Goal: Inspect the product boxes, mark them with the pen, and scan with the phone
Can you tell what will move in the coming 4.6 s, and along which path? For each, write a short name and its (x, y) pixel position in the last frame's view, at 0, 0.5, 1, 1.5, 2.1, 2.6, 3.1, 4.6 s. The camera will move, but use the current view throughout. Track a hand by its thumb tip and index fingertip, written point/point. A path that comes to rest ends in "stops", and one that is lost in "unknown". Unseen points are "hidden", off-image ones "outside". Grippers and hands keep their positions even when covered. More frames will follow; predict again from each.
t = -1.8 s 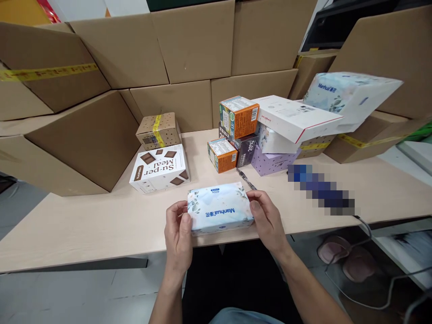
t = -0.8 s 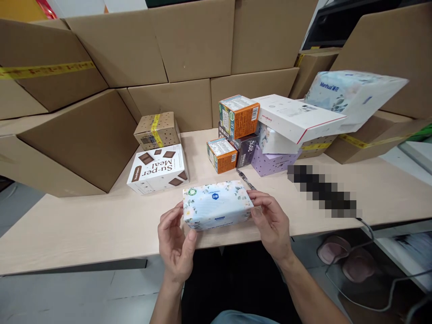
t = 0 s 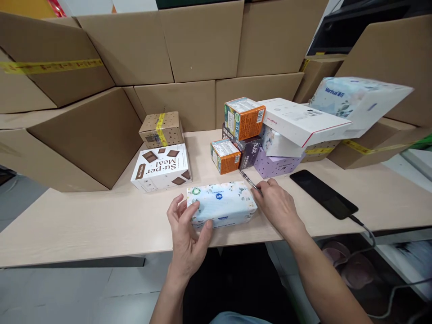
black pen: (252, 184) (276, 190) (277, 205) (276, 183) (281, 174) (254, 180) (247, 181) (261, 191)
black smartphone: (323, 193) (323, 193) (323, 193) (323, 193) (323, 193) (323, 193) (323, 193) (316, 188)
left hand: (206, 220)/(199, 205) (207, 225)/(201, 213) (203, 237)/(206, 230) (211, 225)/(213, 212) stops
right hand: (255, 189)/(258, 191) (256, 187)/(258, 189) (261, 193)/(253, 186) (268, 180)/(258, 177) (254, 174)/(247, 174) (230, 182)/(230, 190) (227, 185)/(228, 191) (312, 191)/(333, 183)

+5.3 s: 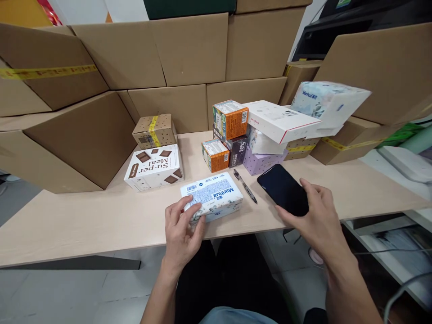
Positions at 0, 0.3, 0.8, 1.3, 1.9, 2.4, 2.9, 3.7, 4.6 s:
black smartphone: (284, 191) (252, 194) (238, 193) (236, 192) (235, 192) (235, 192) (232, 193) (227, 194) (228, 193)
right hand: (279, 203)/(298, 177) (249, 208)/(263, 182) (237, 207)/(249, 183) (235, 208)/(245, 183) (234, 208)/(244, 184) (234, 207)/(243, 183) (230, 209)/(242, 183) (227, 209)/(236, 184) (226, 207)/(237, 181)

